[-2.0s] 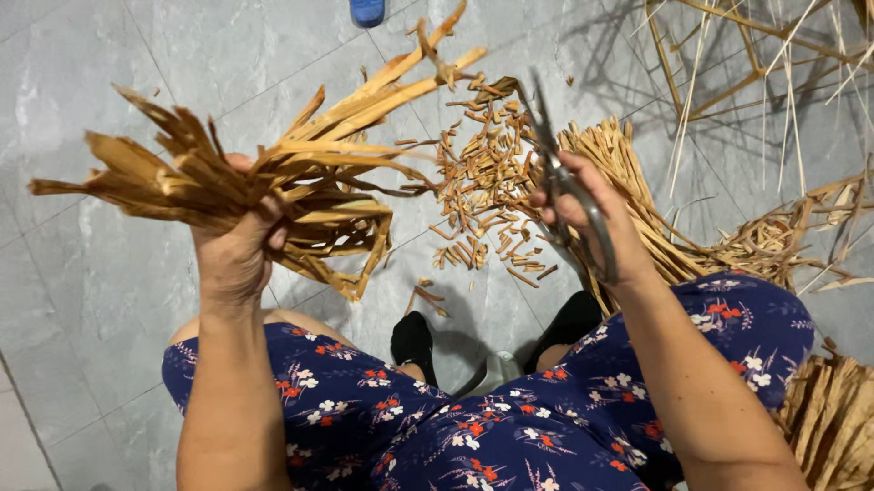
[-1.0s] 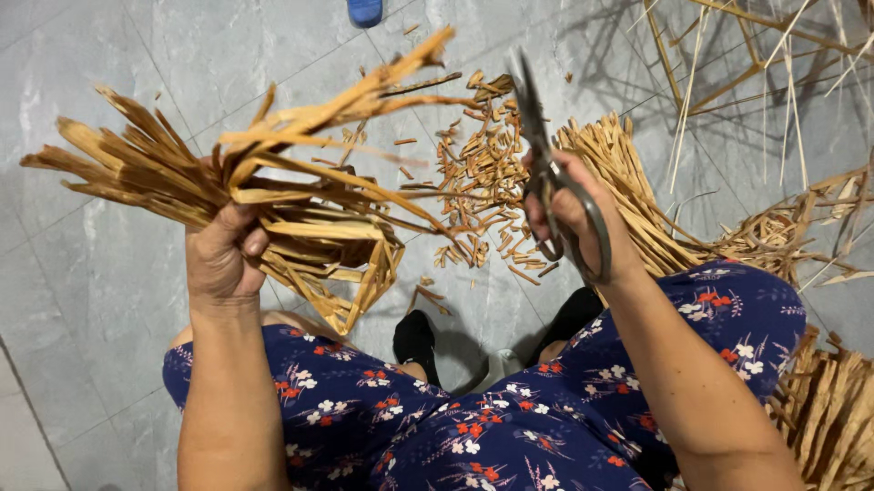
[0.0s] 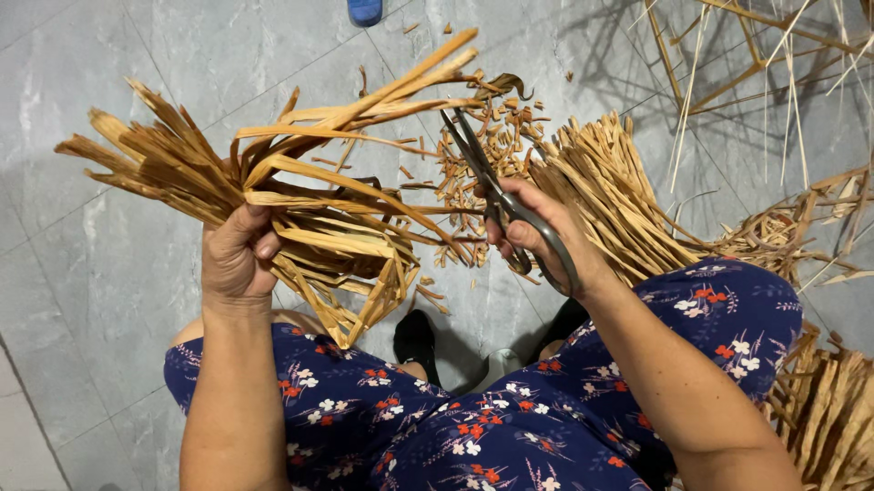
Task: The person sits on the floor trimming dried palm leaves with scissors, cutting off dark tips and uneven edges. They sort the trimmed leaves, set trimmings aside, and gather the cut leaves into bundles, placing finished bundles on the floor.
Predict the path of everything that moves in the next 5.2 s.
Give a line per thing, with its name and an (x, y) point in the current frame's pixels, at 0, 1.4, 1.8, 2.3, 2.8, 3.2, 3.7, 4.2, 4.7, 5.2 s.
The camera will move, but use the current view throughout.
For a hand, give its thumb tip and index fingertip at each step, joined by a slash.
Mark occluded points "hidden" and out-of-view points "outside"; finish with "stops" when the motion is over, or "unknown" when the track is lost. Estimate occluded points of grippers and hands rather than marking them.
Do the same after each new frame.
dark metal scissors: (497, 195) (480, 198) (485, 199) (498, 195) (503, 197) (503, 189) (536, 174) (468, 243) (457, 242) (467, 236)
small bunch of dried palm leaves: (253, 195) (303, 186) (307, 186) (305, 190) (302, 189) (314, 194) (277, 181) (207, 188) (228, 192) (254, 201)
left hand: (258, 202)/(253, 168) (321, 192)/(311, 167) (324, 191)/(317, 170) (315, 193)/(319, 177) (311, 191)/(312, 171) (330, 199)/(331, 182) (286, 186)/(286, 166) (202, 185)/(205, 171) (239, 191)/(238, 170) (263, 200)/(261, 176)
right hand: (509, 226)/(486, 191) (483, 228)/(466, 199) (483, 224)/(470, 200) (481, 224)/(485, 187) (483, 227)/(498, 179) (481, 220)/(505, 168) (512, 196)/(516, 169) (482, 258)/(457, 250) (472, 253)/(441, 254) (488, 231)/(449, 250)

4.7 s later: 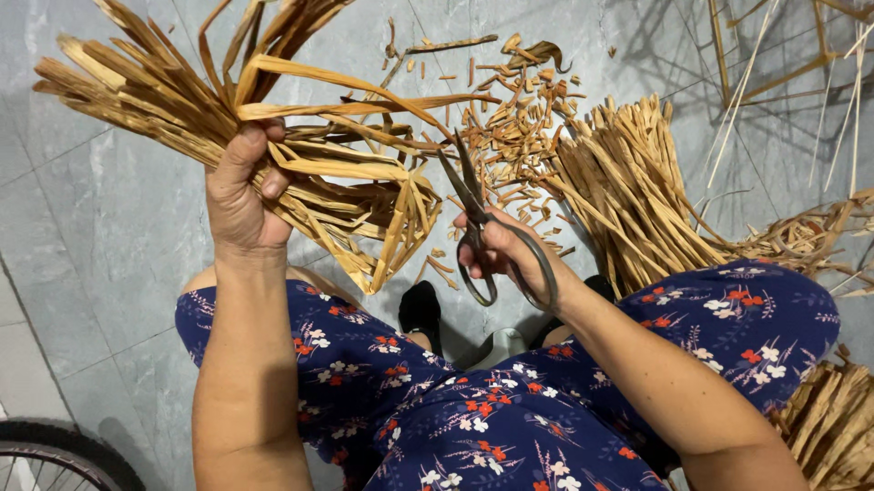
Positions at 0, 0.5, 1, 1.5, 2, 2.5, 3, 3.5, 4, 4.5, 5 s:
dark metal scissors: (475, 214) (486, 209) (496, 206) (533, 169) (546, 171) (488, 232) (475, 242) stops
small bunch of dried palm leaves: (246, 134) (272, 146) (239, 142) (250, 146) (279, 141) (212, 179) (202, 157) (420, 102) (687, 180) (635, 234) (623, 242)
left hand: (257, 133)/(258, 111) (282, 146)/(281, 121) (243, 147)/(243, 118) (251, 152)/(252, 121) (308, 162)/(296, 112) (166, 124)/(138, 101) (109, 147)/(131, 130) (345, 94)/(320, 41) (642, 99)/(640, 97) (615, 204)/(573, 191) (604, 190)/(569, 192)
right hand: (492, 226)/(458, 225) (511, 204)/(467, 222) (508, 210)/(478, 210) (530, 179)/(512, 184) (530, 191)/(524, 174) (465, 241)/(483, 226) (462, 267)/(478, 233) (423, 156)/(459, 76) (739, 276)/(769, 231) (634, 288)/(675, 262) (605, 209)/(637, 185)

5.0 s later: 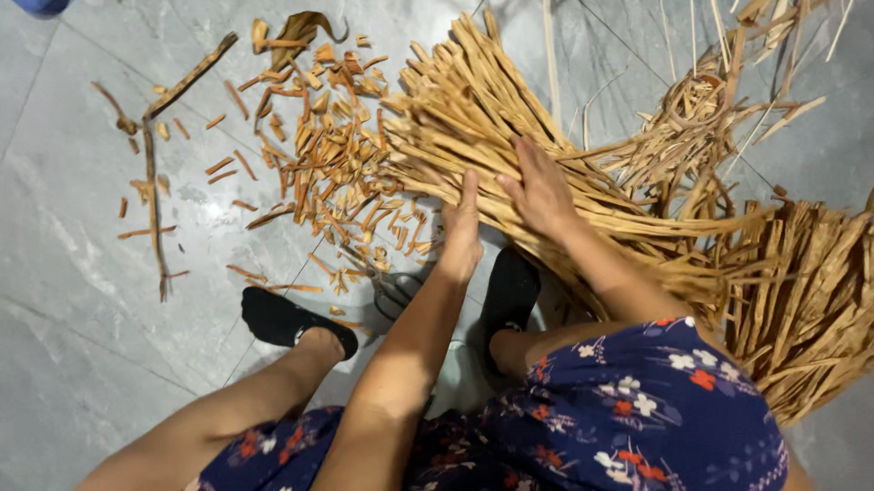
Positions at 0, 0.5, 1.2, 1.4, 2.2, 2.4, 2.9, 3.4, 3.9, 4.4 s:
large bundle of dried palm leaves: (533, 191) (524, 185) (520, 183) (517, 187) (501, 202) (504, 202) (507, 204) (518, 201) (530, 213) (536, 222)
left hand: (476, 158)/(449, 159) (484, 161)/(441, 160) (484, 151)/(465, 157) (482, 147)/(490, 150) (465, 162)/(483, 158) (473, 160)/(487, 157) (487, 166)/(496, 161) (501, 163)/(496, 158) (507, 159)/(451, 174) (499, 193)/(462, 177)
right hand: (491, 169)/(511, 121) (513, 145)/(518, 129) (522, 100)/(524, 109) (510, 113)/(507, 122) (487, 150)/(487, 161) (503, 143)/(501, 149) (497, 156)/(501, 158) (497, 169)/(500, 159) (553, 155)/(556, 154) (551, 188)/(538, 183)

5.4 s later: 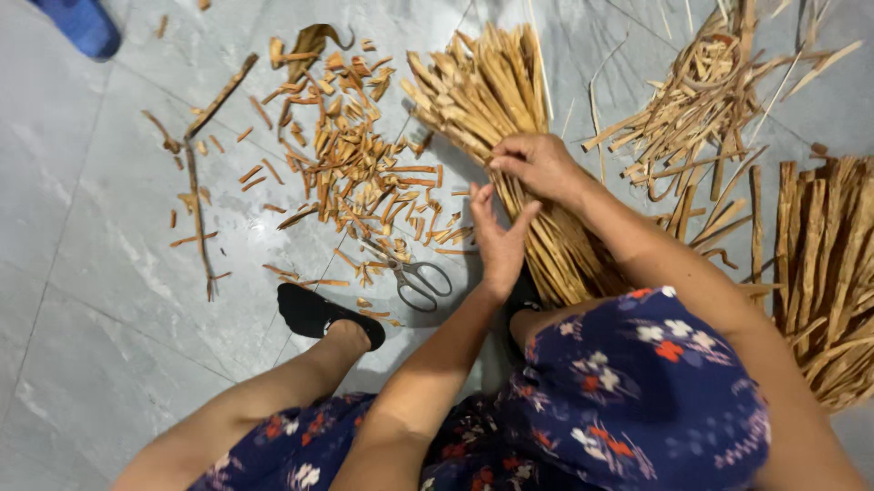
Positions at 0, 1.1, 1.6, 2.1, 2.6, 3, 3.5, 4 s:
large bundle of dried palm leaves: (535, 205) hidden (358, 409) (351, 400) (391, 376) (356, 398) (333, 357) (349, 305)
single dried palm leaf strip: (503, 177) outside (438, 441) (434, 391) (432, 366) (348, 357) (416, 280) (430, 337)

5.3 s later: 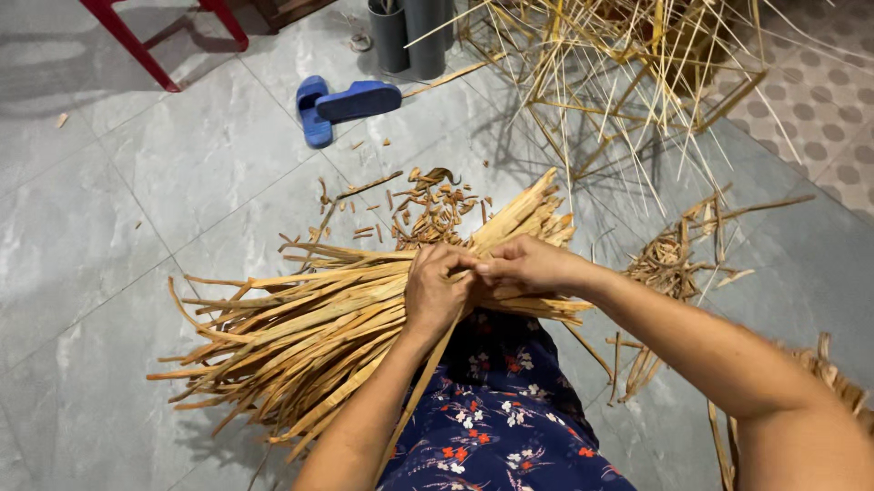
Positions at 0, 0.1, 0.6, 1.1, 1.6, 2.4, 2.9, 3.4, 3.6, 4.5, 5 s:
large bundle of dried palm leaves: (396, 300) (392, 301) (394, 302) (392, 301) (399, 301) (386, 304) (381, 308) (379, 309) (385, 305) (397, 300) (415, 318)
single dried palm leaf strip: (444, 341) (442, 342) (441, 349) (442, 344) (443, 347) (424, 364) (431, 352) (432, 350) (442, 341) (455, 327) (436, 347)
left hand: (475, 272)/(473, 266) (471, 273)/(471, 266) (476, 278)/(475, 271) (471, 272)/(472, 261) (475, 286)/(474, 274) (458, 292)/(449, 276) (442, 299)/(451, 280) (446, 288)/(451, 276) (460, 286)/(459, 275) (476, 276)/(464, 279) (464, 270)/(438, 220)
right hand: (479, 271)/(487, 281) (470, 265)/(478, 270) (487, 283)/(496, 283) (485, 247)/(493, 238) (480, 285)/(485, 276) (473, 281)/(479, 274) (456, 288)/(473, 277) (460, 281)/(469, 268) (466, 274)/(475, 268) (484, 267)/(488, 251) (533, 370)/(526, 357)

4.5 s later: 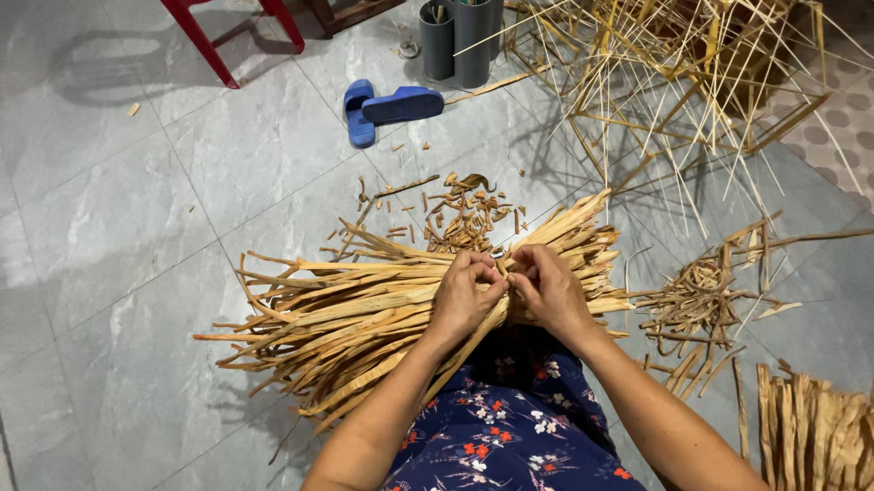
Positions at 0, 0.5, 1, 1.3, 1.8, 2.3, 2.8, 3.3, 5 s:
large bundle of dried palm leaves: (426, 300) (442, 319) (470, 300) (442, 214) (499, 182) (485, 284) (483, 284) (504, 301) (518, 314)
single dried palm leaf strip: (481, 331) (461, 350) (456, 330) (423, 284) (451, 342) (411, 424) (419, 419) (425, 416) (451, 420)
left hand: (505, 284)/(493, 285) (495, 276)/(473, 225) (548, 278)/(552, 227) (495, 205)/(517, 84) (487, 245)/(499, 141) (469, 341)/(473, 263) (471, 359)/(439, 219) (503, 361)/(489, 246) (558, 326)/(541, 256)
right hand: (515, 275)/(520, 260) (555, 383)/(550, 369) (533, 332)/(522, 301) (482, 243)/(482, 225) (532, 240)/(520, 183) (509, 334)/(494, 298) (518, 341)/(498, 290) (520, 390)/(505, 306) (640, 277)/(640, 236)

